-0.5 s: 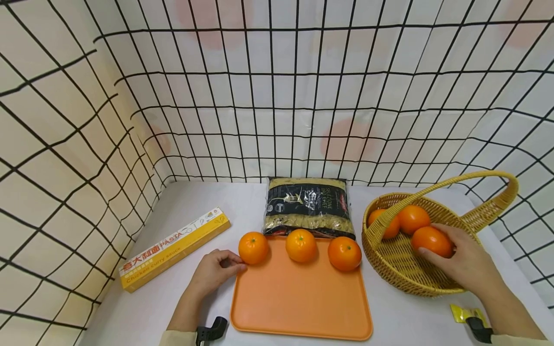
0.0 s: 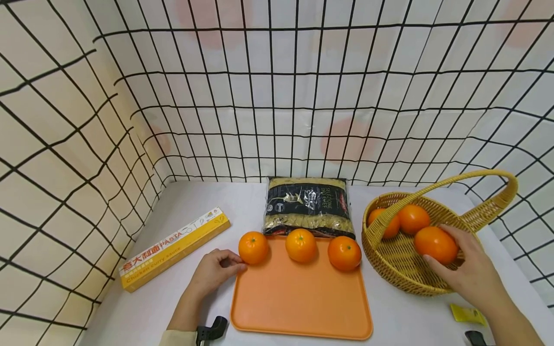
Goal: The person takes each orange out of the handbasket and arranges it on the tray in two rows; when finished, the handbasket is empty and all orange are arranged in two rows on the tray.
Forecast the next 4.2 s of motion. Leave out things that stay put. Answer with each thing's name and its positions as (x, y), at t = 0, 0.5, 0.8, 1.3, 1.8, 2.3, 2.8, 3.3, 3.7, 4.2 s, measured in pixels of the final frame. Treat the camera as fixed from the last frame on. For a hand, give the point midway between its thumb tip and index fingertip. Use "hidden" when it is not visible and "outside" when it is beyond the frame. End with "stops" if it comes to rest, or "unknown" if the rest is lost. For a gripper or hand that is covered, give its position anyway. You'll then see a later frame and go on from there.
orange: (435, 245) (426, 250) (416, 254) (389, 261) (367, 264) (338, 271) (304, 285) (278, 293) (261, 301) (251, 306)
right hand: (433, 240) (424, 249) (414, 253) (386, 262) (364, 264) (335, 268) (300, 279) (275, 289) (258, 296) (249, 304)

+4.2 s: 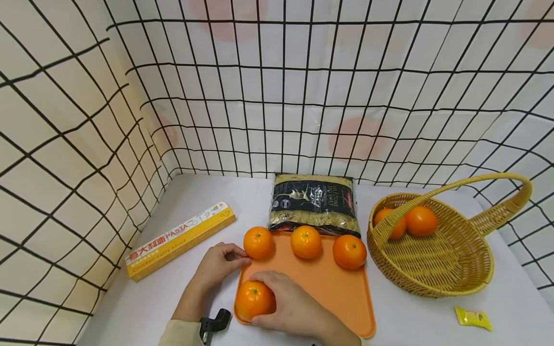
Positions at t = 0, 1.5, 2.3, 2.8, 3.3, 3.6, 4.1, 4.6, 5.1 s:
right hand: (253, 298) (266, 278) (322, 248) (371, 243) (406, 238) (420, 227) (426, 217) stops

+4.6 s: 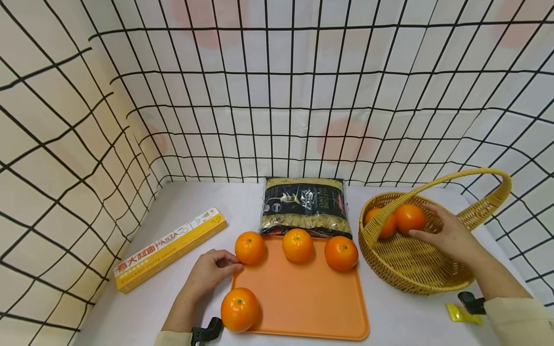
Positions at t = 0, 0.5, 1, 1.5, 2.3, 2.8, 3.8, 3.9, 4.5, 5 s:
orange: (410, 219) (410, 219) (410, 219) (411, 218) (412, 218) (416, 217) (420, 235) (419, 237) (397, 259) (364, 270)
right hand: (419, 216) (417, 215) (414, 213) (413, 214) (417, 213) (421, 211) (422, 231) (421, 233) (399, 255) (366, 268)

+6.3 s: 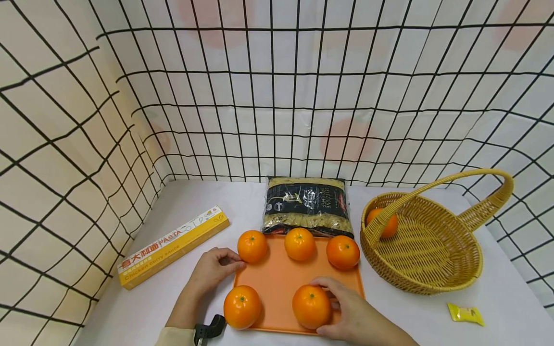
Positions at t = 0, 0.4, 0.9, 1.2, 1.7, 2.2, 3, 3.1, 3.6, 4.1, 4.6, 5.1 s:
orange: (312, 307) (303, 311) (295, 310) stops
right hand: (315, 305) (306, 309) (298, 309) (296, 309) (300, 309) (300, 309) (309, 298) (314, 293) (356, 264) (395, 243) (400, 229) (396, 221)

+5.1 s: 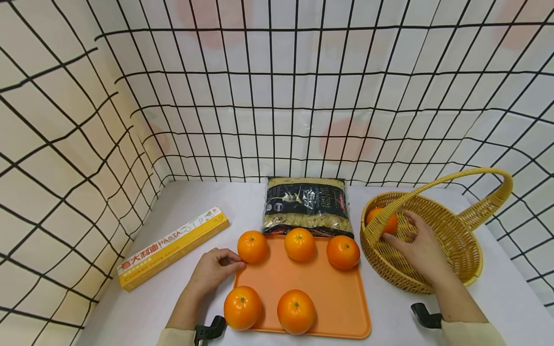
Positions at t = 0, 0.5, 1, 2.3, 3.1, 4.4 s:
orange: (383, 223) (383, 223) (383, 222) (384, 223) (396, 222) (417, 242)
right hand: (396, 220) (393, 219) (388, 221) (391, 220) (399, 218) (418, 241)

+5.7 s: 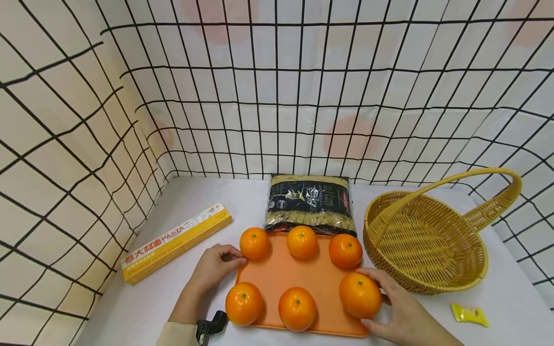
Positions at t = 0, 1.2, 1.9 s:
orange: (360, 295) (358, 314) hidden
right hand: (359, 293) (351, 310) unknown

